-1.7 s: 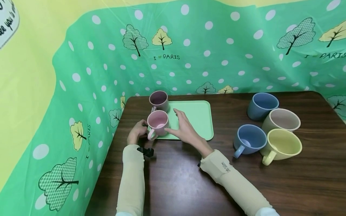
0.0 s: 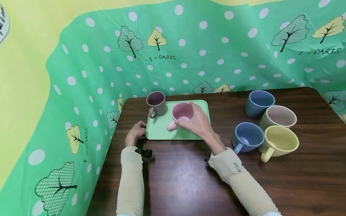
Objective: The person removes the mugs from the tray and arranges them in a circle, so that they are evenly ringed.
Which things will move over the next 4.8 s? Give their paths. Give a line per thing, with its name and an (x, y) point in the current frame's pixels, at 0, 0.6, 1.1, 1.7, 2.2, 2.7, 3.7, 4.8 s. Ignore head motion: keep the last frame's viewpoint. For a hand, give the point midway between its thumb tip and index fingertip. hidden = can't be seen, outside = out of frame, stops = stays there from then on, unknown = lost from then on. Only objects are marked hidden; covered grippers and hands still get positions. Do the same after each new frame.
pink mug: (183, 115) (203, 117) (215, 117) (221, 120) (223, 120) stops
right hand: (188, 111) (210, 113) (222, 112) (229, 114) (231, 115) (234, 118) (230, 91) (172, 98)

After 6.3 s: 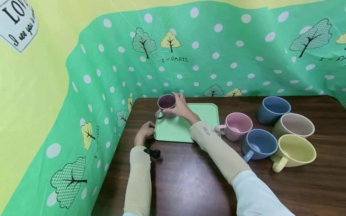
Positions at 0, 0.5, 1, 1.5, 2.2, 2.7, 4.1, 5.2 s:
dark purple mug: (167, 106) (168, 107) (169, 108) (179, 105) (202, 97) (219, 99) (242, 104) (245, 107)
right hand: (173, 100) (173, 100) (174, 102) (184, 97) (207, 87) (225, 88) (248, 99) (256, 96)

